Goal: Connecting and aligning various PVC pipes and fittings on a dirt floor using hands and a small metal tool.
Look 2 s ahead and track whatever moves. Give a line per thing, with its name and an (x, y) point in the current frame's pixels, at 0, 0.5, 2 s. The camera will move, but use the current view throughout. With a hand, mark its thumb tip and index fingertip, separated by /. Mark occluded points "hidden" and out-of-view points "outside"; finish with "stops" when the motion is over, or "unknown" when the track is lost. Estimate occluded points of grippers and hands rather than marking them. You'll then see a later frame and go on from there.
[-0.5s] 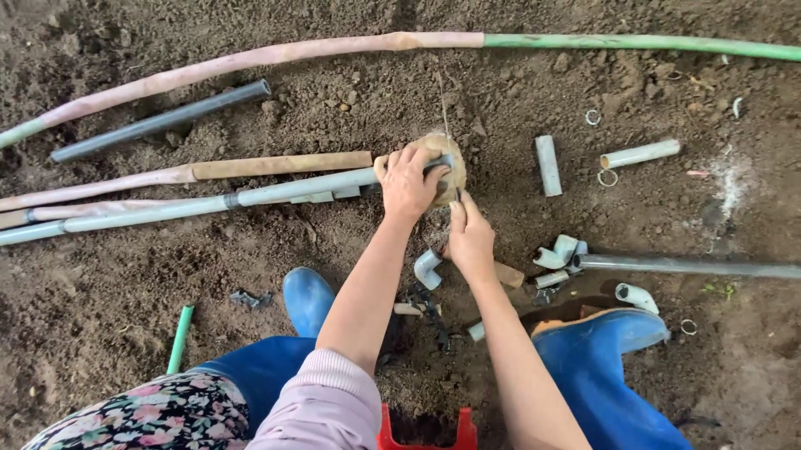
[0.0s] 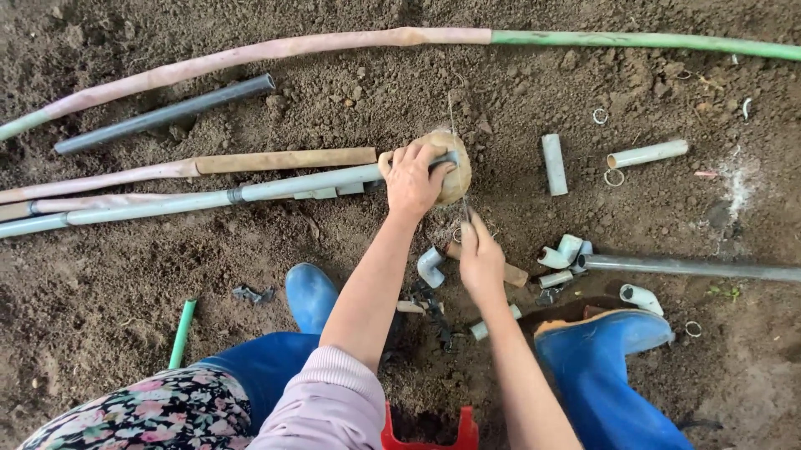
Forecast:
thin metal hacksaw blade: (458, 162) (461, 180) (458, 150)
right hand: (460, 226)/(465, 210) (463, 246)/(470, 230) (455, 213)/(465, 203)

